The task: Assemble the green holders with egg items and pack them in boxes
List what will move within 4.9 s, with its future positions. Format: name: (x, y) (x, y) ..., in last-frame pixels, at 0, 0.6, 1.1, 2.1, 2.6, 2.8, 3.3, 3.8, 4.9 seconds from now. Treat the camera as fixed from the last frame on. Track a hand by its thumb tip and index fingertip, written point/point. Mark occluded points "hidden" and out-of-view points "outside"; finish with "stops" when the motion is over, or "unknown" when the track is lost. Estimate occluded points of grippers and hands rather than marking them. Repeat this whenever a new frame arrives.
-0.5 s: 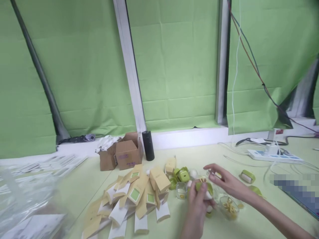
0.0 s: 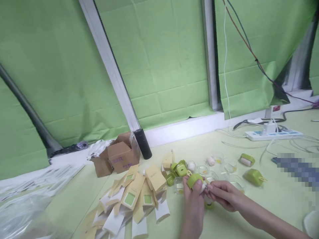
green plastic holder: (195, 181) (202, 184) (196, 178) (186, 167) (188, 168) (198, 171) (210, 179) (211, 180) (185, 150)
pale egg item: (203, 187) (209, 193) (209, 193) (200, 181) stops
left hand: (199, 178)/(194, 175) (212, 188)/(200, 180) unknown
right hand: (206, 183)/(215, 200) (213, 182)/(227, 199) (208, 187)/(205, 177) (211, 158)/(208, 155) (194, 158)/(193, 160) (200, 169)/(199, 172) (211, 173)/(213, 176) (214, 170)/(214, 173) (235, 176)/(230, 167)

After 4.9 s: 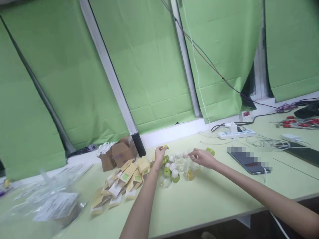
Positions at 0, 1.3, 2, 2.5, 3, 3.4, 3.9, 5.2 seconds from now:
small red-handled screwdriver: hidden hidden (177, 162) (182, 160) hidden hidden hidden (183, 181)
green plastic holder: (210, 152) (174, 156) (173, 168) (172, 169) (187, 182) (201, 195) (189, 185) (186, 191)
pale egg item: hidden (173, 159) (175, 169) (174, 171) (186, 154) (205, 151) hidden (204, 154)
left hand: (165, 145)/(163, 144) (169, 150)/(172, 148) (173, 159)/(168, 157) (176, 163)/(169, 158) unknown
right hand: (193, 161)/(192, 156) (177, 150)/(177, 156) (176, 158)/(180, 167) (182, 152)/(185, 159) (182, 155)/(184, 153) (202, 149)/(204, 147) (185, 155)/(185, 156) (184, 180)/(179, 181)

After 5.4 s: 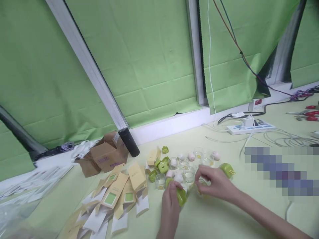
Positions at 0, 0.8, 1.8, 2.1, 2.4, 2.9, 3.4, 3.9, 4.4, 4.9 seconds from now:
small red-handled screwdriver: hidden hidden (177, 216) (193, 223) hidden hidden hidden hidden hidden hidden
green plastic holder: (226, 171) (220, 170) (168, 197) (180, 205) (198, 201) (223, 184) (217, 163) (227, 161) (171, 179) (178, 191)
pale egg item: hidden (215, 166) (181, 201) hidden hidden hidden (188, 186) (171, 171) (159, 161) (159, 161)
left hand: (172, 183)/(182, 192) (184, 164)/(185, 163) (167, 195)/(172, 181) (188, 211)/(184, 189) (214, 217)/(201, 188) (228, 198)/(210, 163) (187, 183)/(191, 182) (164, 151)/(162, 148) (172, 181)/(177, 171) unknown
right hand: (202, 188)/(198, 189) (220, 175)/(215, 166) (174, 206)/(181, 233) (187, 209)/outside (208, 203)/(227, 233) (218, 171)/(223, 180) (220, 165)/(220, 164) (222, 163)/(223, 157) (177, 189)/(169, 177) (183, 188)/(178, 191)

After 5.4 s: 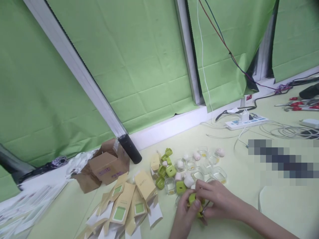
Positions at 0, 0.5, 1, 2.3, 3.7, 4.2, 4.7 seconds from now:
small red-handled screwdriver: (205, 208) (209, 216) (226, 214) outside (239, 166) stops
green plastic holder: (195, 202) (195, 201) (203, 209) (216, 224) hidden hidden (213, 235)
left hand: (196, 200)/(199, 192) (206, 209)/(202, 194) (196, 198)/(203, 196) (212, 211)/(216, 214) unknown
right hand: (199, 204)/(197, 202) (197, 206)/(201, 208) (210, 190)/(208, 189) (225, 223)/(220, 227) (239, 159)/(236, 154) (229, 161)/(225, 160) (217, 184)/(217, 188)

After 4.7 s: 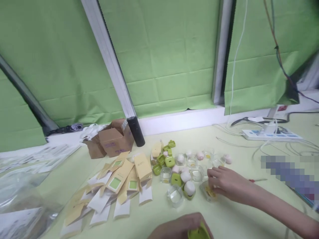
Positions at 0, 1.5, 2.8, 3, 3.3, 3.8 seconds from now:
green plastic holder: (198, 233) (187, 201) (200, 188) (203, 188) (204, 189) (206, 185)
yellow loop strap: hidden (213, 180) (204, 189) (207, 188) (209, 187) (213, 184)
left hand: (199, 220)/(205, 235) (179, 196)/(189, 195) (196, 182)/(203, 183) (199, 184)/(204, 187) (201, 184)/(207, 192) (202, 185)/(207, 182)
right hand: (215, 187)/(214, 192) (211, 183)/(211, 177) (205, 189)/(200, 191) (208, 185)/(205, 187) (209, 189)/(210, 197) (210, 185)/(209, 185)

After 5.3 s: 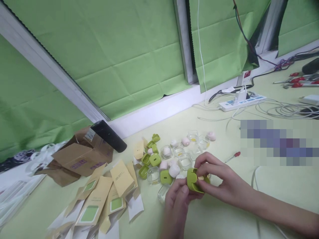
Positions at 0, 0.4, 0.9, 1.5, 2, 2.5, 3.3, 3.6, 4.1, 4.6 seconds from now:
green plastic holder: (195, 181) (194, 189) (206, 157) (217, 149) stops
green plastic holder: (156, 160) (156, 160) (156, 160) (156, 159) (161, 165) (182, 189) (189, 191) (196, 190) (196, 192) (199, 196)
yellow loop strap: hidden hidden hidden hidden (198, 177) (196, 171) (200, 179) (200, 182) (195, 191) hidden
left hand: (190, 185)/(195, 185) (191, 196)/(191, 194) (183, 187)/(181, 182) (153, 167)/(152, 154) (157, 172)/(155, 160) (170, 191)/(181, 180) (179, 193)/(188, 187) (187, 195)/(190, 185) (186, 195)/(191, 187) (189, 202)/(194, 198)
right hand: (200, 180)/(199, 185) (198, 194)/(193, 182) (206, 169)/(197, 152) (202, 176)/(201, 178) (197, 173)/(200, 175) (193, 169)/(189, 165) (191, 186)/(189, 183) (192, 188)/(191, 186) (195, 193)/(193, 194) (198, 197)/(199, 201)

